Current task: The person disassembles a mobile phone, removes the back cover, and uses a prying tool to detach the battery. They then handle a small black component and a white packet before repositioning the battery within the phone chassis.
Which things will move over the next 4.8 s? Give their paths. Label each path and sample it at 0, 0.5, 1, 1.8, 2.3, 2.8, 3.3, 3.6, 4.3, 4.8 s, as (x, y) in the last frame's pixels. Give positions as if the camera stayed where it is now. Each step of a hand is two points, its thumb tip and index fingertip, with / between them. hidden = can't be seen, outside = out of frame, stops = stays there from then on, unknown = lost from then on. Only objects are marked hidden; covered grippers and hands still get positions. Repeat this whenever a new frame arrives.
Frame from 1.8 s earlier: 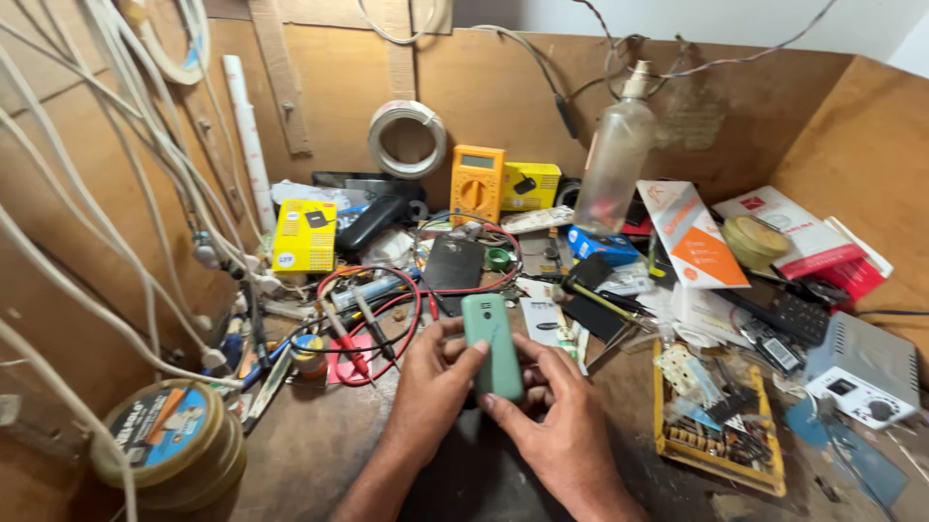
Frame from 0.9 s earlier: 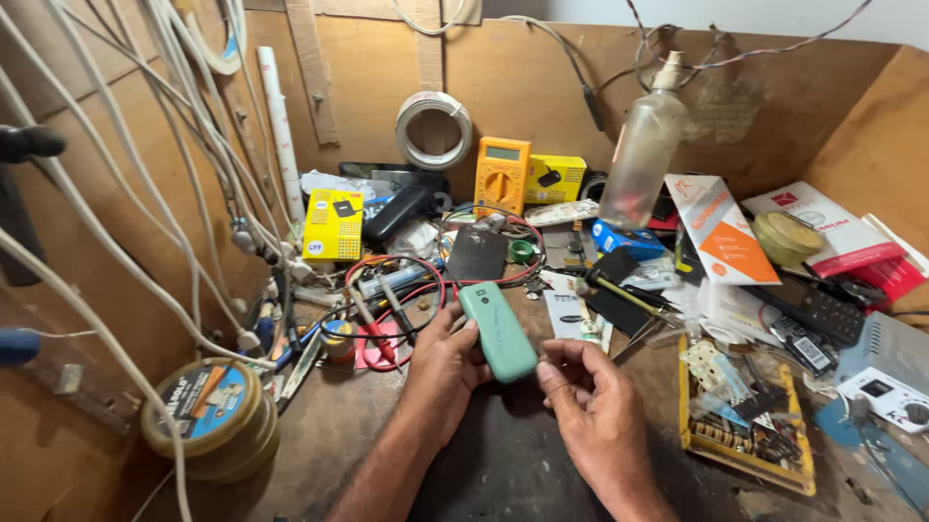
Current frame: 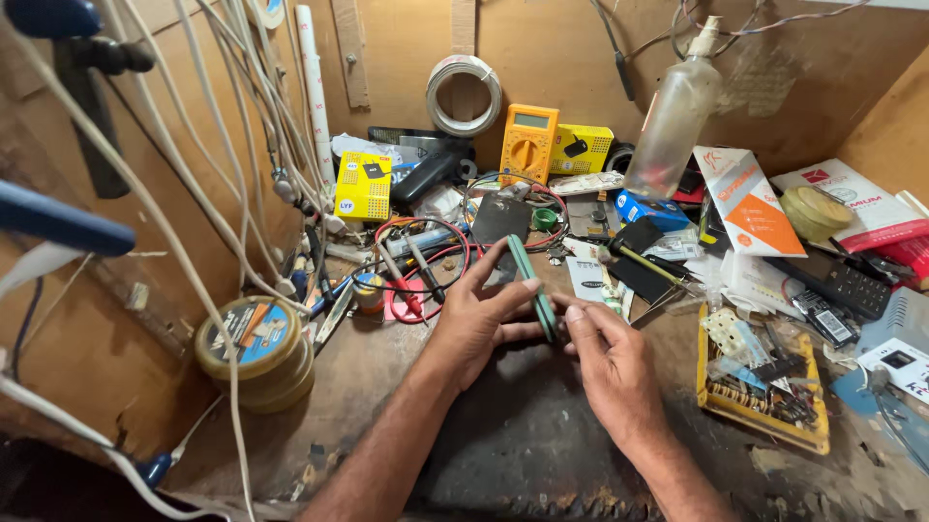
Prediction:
left hand: (530, 284)/(509, 241) (531, 281)/(509, 237) (533, 282)/(512, 234) (538, 293)/(515, 234) (540, 291)/(513, 234) (517, 283)/(505, 237) (514, 286)/(517, 255) stops
right hand: (569, 312)/(552, 299) (561, 323)/(556, 297) (558, 329)/(557, 301) (554, 326)/(556, 301) (555, 324)/(558, 298) (569, 312)/(573, 292) (648, 287)/(646, 284) (620, 292)/(648, 300) (623, 290)/(667, 279) (649, 267)/(655, 271)

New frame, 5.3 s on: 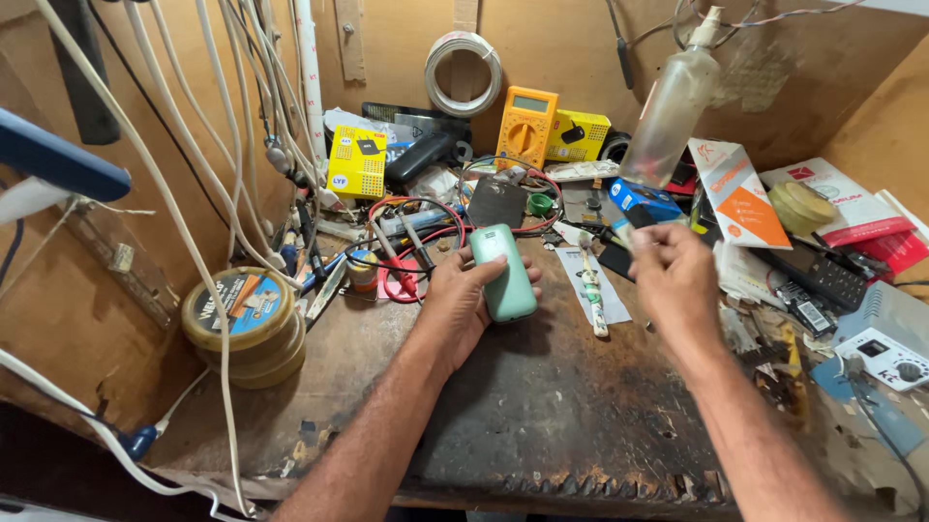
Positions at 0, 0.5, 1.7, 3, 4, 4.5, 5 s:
green mobile phone body: (502, 273) (489, 263) (511, 243) (503, 244) (494, 252) (494, 283) (500, 270)
green phone back cover: (502, 271) (491, 263) (515, 240) (506, 238) (497, 248) (497, 279) (503, 266)
flat metal prying tool: (627, 236) (564, 260) (555, 258) (547, 273) (546, 287) (544, 321) (554, 305)
left hand: (501, 261)/(502, 245) (501, 241)/(499, 235) (507, 225)/(519, 230) (516, 236)/(480, 204) (519, 259)/(464, 218) (517, 287)/(456, 245) (521, 278)/(464, 236)
right hand: (635, 235)/(633, 239) (559, 276)/(559, 277) (558, 264)/(562, 249) (549, 282)/(558, 279) (548, 295)/(554, 289) (553, 333)/(556, 322) (558, 324)/(562, 313)

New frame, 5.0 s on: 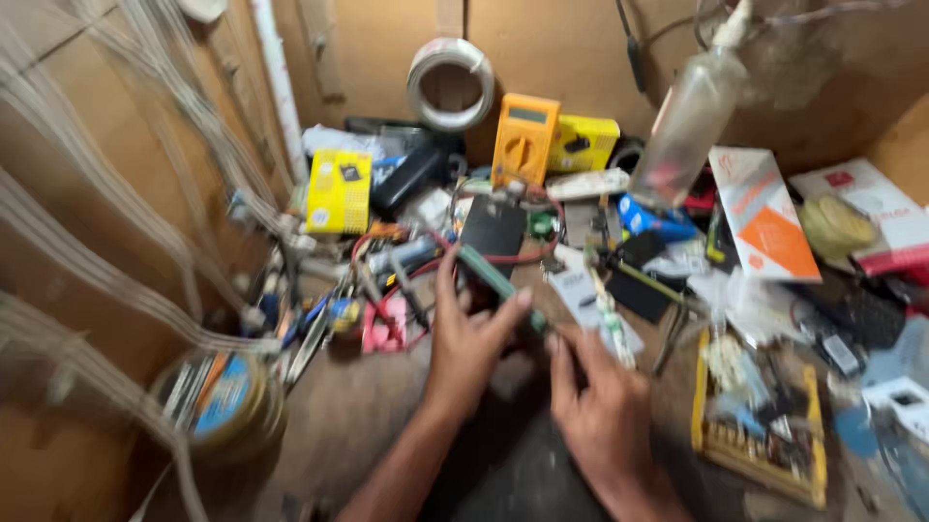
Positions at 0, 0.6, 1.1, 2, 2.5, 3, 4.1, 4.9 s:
green mobile phone body: (499, 290) (502, 270) (505, 269) (501, 268) (496, 268) (497, 268) stops
green phone back cover: (502, 286) (507, 262) (510, 259) (505, 258) (499, 257) (501, 257) (503, 258) (509, 251)
flat metal prying tool: (555, 331) (550, 312) (556, 301) (552, 300) (545, 290) (549, 302) (541, 301) (554, 285)
left hand: (520, 302)/(462, 251) (523, 273)/(476, 221) (530, 270)/(479, 222) (530, 270)/(471, 221) (524, 271)/(462, 220) (524, 270)/(464, 221) (515, 270)/(468, 216) (532, 263)/(473, 221)
right hand: (559, 351)/(564, 340) (551, 317)/(558, 313) (555, 313)/(560, 310) (554, 310)/(559, 302) (549, 311)/(557, 303) (550, 310)/(557, 308) (545, 315)/(548, 299) (558, 300)/(558, 286)

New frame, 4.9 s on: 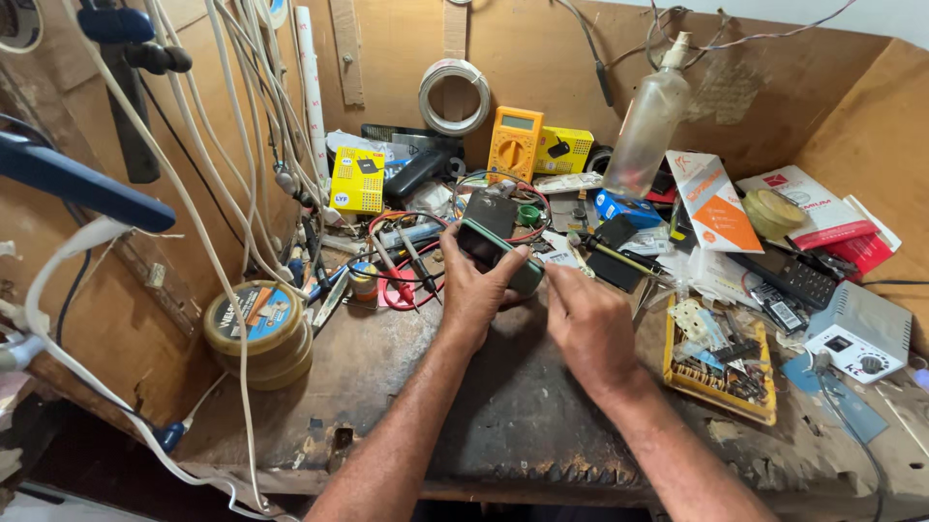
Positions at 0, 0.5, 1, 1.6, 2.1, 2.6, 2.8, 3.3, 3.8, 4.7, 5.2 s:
green mobile phone body: (498, 257) (498, 257) (498, 260) (499, 258) (498, 257) (501, 257) (502, 256) (503, 259) (508, 265) (505, 280) (511, 287)
green phone back cover: (502, 245) (502, 247) (502, 248) (502, 251) (503, 248) (505, 249) (508, 249) (510, 251) (532, 244) (558, 274) (558, 273)
left hand: (523, 252)/(470, 221) (525, 255)/(474, 210) (527, 254)/(473, 218) (519, 261)/(470, 211) (527, 260)/(478, 208) (530, 260)/(478, 214) (528, 262)/(477, 210) (524, 265)/(473, 206) (530, 274)/(487, 203) (478, 233)/(501, 210) (484, 239)/(528, 219)

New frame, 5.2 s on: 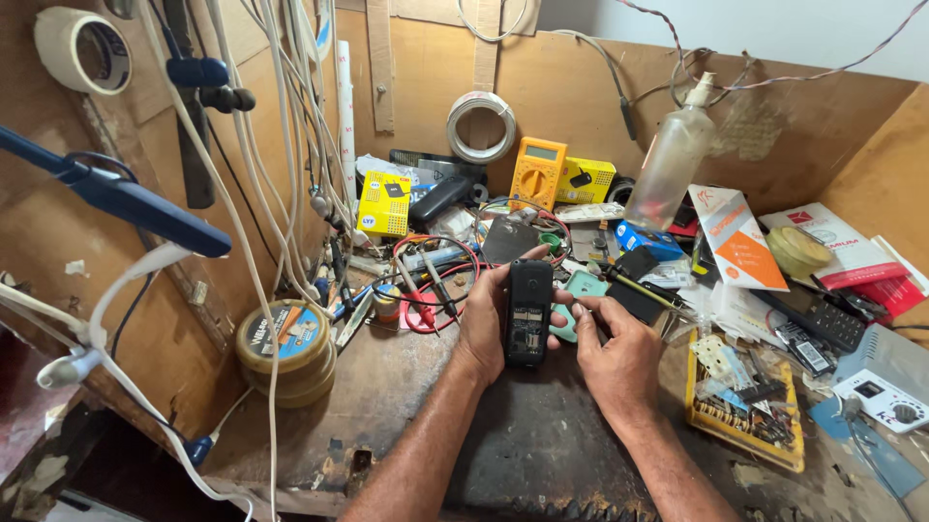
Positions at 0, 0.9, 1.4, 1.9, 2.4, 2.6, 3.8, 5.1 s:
green mobile phone body: (528, 313) (516, 320) (514, 327) (514, 328) (526, 337) (527, 338) (505, 311) (505, 311)
green phone back cover: (578, 302) (577, 299) (578, 295) (607, 253) (591, 255) stops
flat metal prying tool: (575, 303) hidden hidden hidden (662, 279) (601, 322) (609, 358) (609, 358)
flat black rectangular component: (637, 302) (637, 302) (637, 302) (637, 302) (637, 302) (637, 302) (660, 285) (663, 345)
white translucent packet: (595, 291) (595, 291) (595, 291) (595, 291) (595, 291) (595, 291) (593, 291) (596, 310)
left hand: (504, 264)/(548, 246) (485, 275)/(526, 265) (483, 279)/(521, 288) (488, 276)/(521, 278) (520, 289)/(524, 276) (530, 291)/(516, 273) (557, 285)/(538, 283) (555, 297)/(561, 304)
right hand: (579, 309)/(580, 301) (571, 352)/(572, 337) (585, 320)/(598, 319) (611, 265)/(616, 266) (639, 301)/(651, 296) (586, 337)/(595, 319) (671, 298)/(681, 303) (622, 324)/(612, 331)

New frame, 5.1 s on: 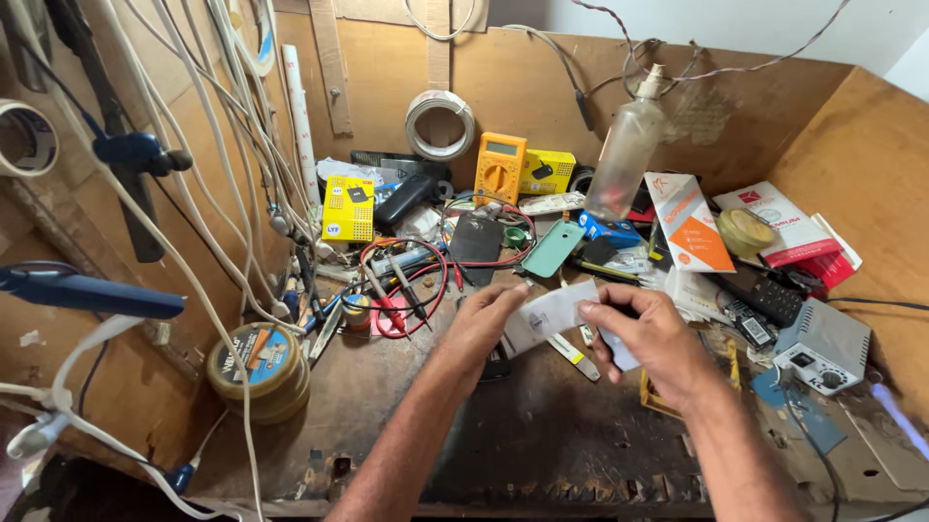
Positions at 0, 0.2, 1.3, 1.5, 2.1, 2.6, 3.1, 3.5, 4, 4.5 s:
flat black rectangular component: (618, 336) (622, 339) (587, 321) (584, 312) (573, 297) (572, 303) (574, 300) (560, 314) (554, 322) (546, 324)
white translucent packet: (550, 316) (554, 315) (513, 315) (513, 317) (516, 325) (514, 323) (514, 329) (515, 338) (516, 358) (515, 367)
left hand: (524, 288)/(531, 291) (530, 290)/(546, 312) (512, 322)/(514, 316) (512, 322)/(515, 316) (518, 329)/(523, 321) (516, 321)/(521, 322) (518, 321)/(518, 326) (517, 318)/(521, 325) (525, 324)/(529, 318) (530, 336)/(529, 323)
right hand: (586, 312)/(578, 318) (592, 301)/(584, 308) (592, 312)/(579, 301) (589, 318)/(580, 290) (588, 298)/(582, 278) (589, 301)/(583, 286) (592, 297)/(586, 283) (580, 303)/(572, 284) (571, 303)/(569, 295) (561, 307)/(560, 302)

